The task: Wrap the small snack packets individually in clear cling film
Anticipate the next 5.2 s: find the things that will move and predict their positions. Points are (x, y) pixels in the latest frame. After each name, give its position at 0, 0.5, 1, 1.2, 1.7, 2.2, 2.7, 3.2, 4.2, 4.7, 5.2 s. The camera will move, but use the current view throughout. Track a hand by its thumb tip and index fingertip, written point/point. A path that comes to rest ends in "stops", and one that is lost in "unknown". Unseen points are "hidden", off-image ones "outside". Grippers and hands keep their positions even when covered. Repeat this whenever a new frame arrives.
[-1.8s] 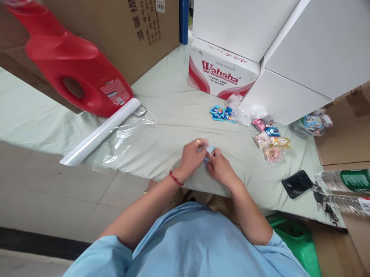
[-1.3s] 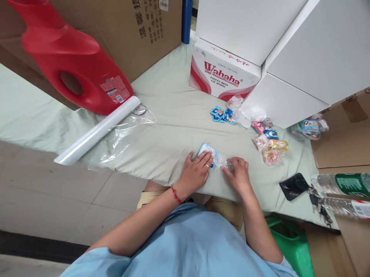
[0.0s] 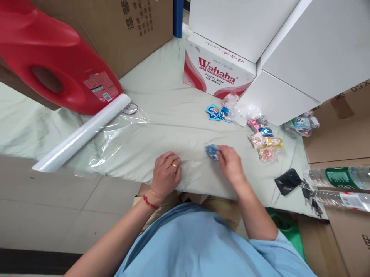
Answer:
film-wrapped blue snack packet: (212, 152) (243, 134) (246, 136) stops
piece of clear cling film: (238, 117) (238, 117) (239, 114) (240, 114) (207, 146) (213, 144) (206, 145) (213, 146) (215, 146) (218, 145) (209, 147)
left hand: (177, 165)/(183, 163) (178, 164)/(183, 164) (177, 165)/(182, 164) (177, 164)/(182, 164) (203, 155)/(197, 143) (194, 138)/(189, 141) (195, 134)/(189, 140) (200, 144)/(192, 134) (208, 145)/(199, 157) (199, 142)/(194, 149) (176, 149)/(171, 148)
right hand: (218, 151)/(214, 147) (247, 129)/(243, 127) (242, 122)/(242, 117) (237, 121)/(234, 121) (209, 150)/(208, 149) (227, 140)/(225, 141) (208, 152)/(211, 144) (222, 140)/(222, 141) (223, 139)/(223, 140) (226, 137)/(227, 139) (230, 135)/(229, 137)

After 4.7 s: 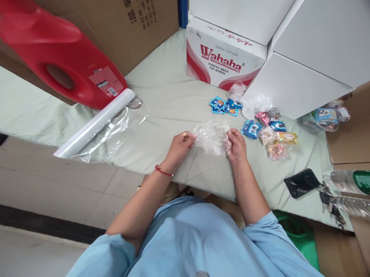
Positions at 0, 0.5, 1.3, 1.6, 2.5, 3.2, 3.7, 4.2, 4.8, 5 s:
piece of clear cling film: (212, 138) (203, 141) (205, 133) (199, 139) (205, 151) (208, 151) (214, 154) (203, 150) (210, 150) (207, 157)
left hand: (198, 135)/(193, 142) (174, 142)/(170, 141) (182, 119)/(179, 126) (178, 121)/(182, 127) (183, 131)/(180, 134) (183, 138)/(181, 133) (201, 157)/(201, 139) (175, 182)/(188, 179) (197, 151)/(202, 139) (196, 152)/(201, 140)
right hand: (227, 131)/(229, 133) (231, 129)/(231, 132) (239, 126)/(237, 126) (219, 134)/(226, 124) (237, 159)/(252, 149) (237, 170)/(239, 163) (243, 168)/(239, 166) (210, 147)/(208, 137) (212, 175)/(205, 173) (230, 147)/(223, 145)

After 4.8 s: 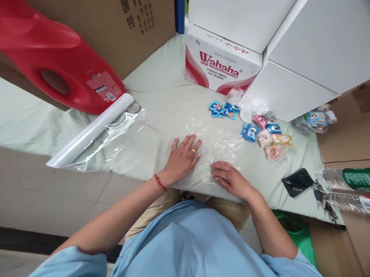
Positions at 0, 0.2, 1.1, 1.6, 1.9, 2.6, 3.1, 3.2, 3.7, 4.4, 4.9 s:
piece of clear cling film: (213, 154) (208, 162) stops
dark blue snack packet: (232, 108) (232, 108) (239, 142) (209, 155) (213, 157) (219, 160) stops
light blue snack packet: (230, 114) (230, 114) (230, 114) (230, 114) (230, 114) (233, 112) (220, 155) (218, 157) (208, 158) (213, 157) (210, 157)
right hand: (216, 179)/(208, 177) (231, 150)/(224, 148) (234, 128)/(235, 129) (206, 157)/(203, 148) (214, 157)/(209, 150) (237, 114)/(238, 105) (220, 148)/(217, 147) (219, 149)/(214, 148) (209, 168)/(206, 148) (217, 163)/(211, 151) (213, 164)/(206, 151)

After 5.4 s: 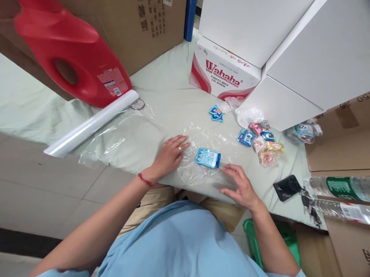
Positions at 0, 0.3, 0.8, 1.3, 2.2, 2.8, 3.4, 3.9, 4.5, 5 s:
piece of clear cling film: (207, 155) (208, 152) (206, 149) (205, 147) (197, 149) (212, 154) (214, 154) (212, 154) (204, 152) (204, 153)
dark blue snack packet: (216, 160) (216, 160) (216, 160) (215, 160) (207, 159) hidden hidden hidden hidden (211, 164)
light blue snack packet: (206, 158) (206, 158) (206, 158) (206, 153) (205, 152) (205, 150) (207, 151) (205, 151) (205, 152) (206, 155)
left hand: (183, 152)/(191, 145) (171, 163)/(186, 151) (184, 150)/(187, 149) (202, 166)/(212, 161) (200, 159)/(206, 162) (206, 150)/(194, 133) (202, 146)/(192, 134) (192, 145)/(192, 139) (180, 145)/(182, 141) (187, 157)/(196, 152)
right hand: (221, 188)/(221, 170) (226, 182)/(221, 178) (225, 154)/(221, 153) (226, 141)/(225, 137) (211, 163)/(201, 155) (207, 163)/(200, 159) (207, 163)/(199, 158) (206, 164)/(199, 160) (209, 165)/(199, 158) (215, 159)/(211, 153)

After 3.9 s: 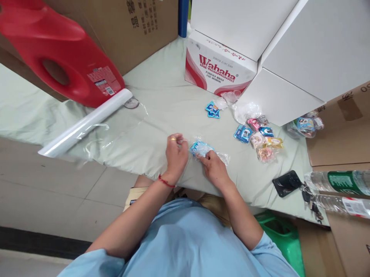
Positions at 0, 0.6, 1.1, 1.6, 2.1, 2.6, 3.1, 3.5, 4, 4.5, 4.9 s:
piece of clear cling film: (205, 152) (198, 149) (198, 150) (192, 159) (199, 158) (200, 162) (199, 162) (201, 164) (218, 181) (246, 222) (236, 220)
dark blue snack packet: hidden hidden (207, 162) (207, 164) (207, 166) (209, 174) (206, 174) (208, 175) (248, 148) (206, 150) (203, 148)
light blue snack packet: (201, 149) (202, 150) (202, 153) (196, 154) (205, 156) (205, 162) (202, 163) (206, 163) (264, 147) (211, 140) (198, 139)
left hand: (187, 143)/(187, 137) (176, 143)/(177, 140) (183, 156)/(192, 150) (179, 174)/(182, 176) (184, 172)/(187, 174) (184, 174)/(186, 175) (179, 177)/(185, 178) (179, 176)/(186, 176) (212, 210)/(215, 213) (239, 258)/(243, 263) (183, 168)/(189, 169)
right hand: (203, 162)/(196, 158) (206, 163)/(196, 156) (211, 157)/(207, 150) (201, 157)/(197, 149) (205, 164)/(204, 150) (203, 169)/(206, 155) (201, 164)/(205, 154) (205, 171)/(210, 165) (253, 151)/(260, 146) (206, 143)/(211, 142) (226, 113)/(225, 115)

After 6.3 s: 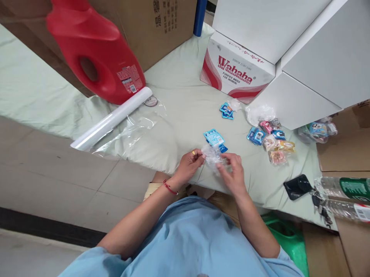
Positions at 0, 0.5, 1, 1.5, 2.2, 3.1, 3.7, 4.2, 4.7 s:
piece of clear cling film: (212, 158) (220, 153) (210, 156) (213, 169) (222, 177) (218, 153) (208, 156) (214, 154) (220, 152)
left hand: (207, 156)/(203, 160) (212, 161)/(209, 165) (214, 164)/(210, 170) (199, 147)/(194, 152) (207, 174)/(204, 172) (209, 161)/(202, 157) (185, 146)/(178, 139) (205, 169)/(210, 161) (213, 165)/(212, 162)
right hand: (219, 162)/(219, 158) (226, 163)/(221, 159) (216, 164)/(216, 158) (225, 165)/(225, 166) (237, 164)/(235, 167) (237, 149)/(242, 137) (237, 155)/(238, 150) (231, 156)/(233, 153) (227, 160)/(229, 158)

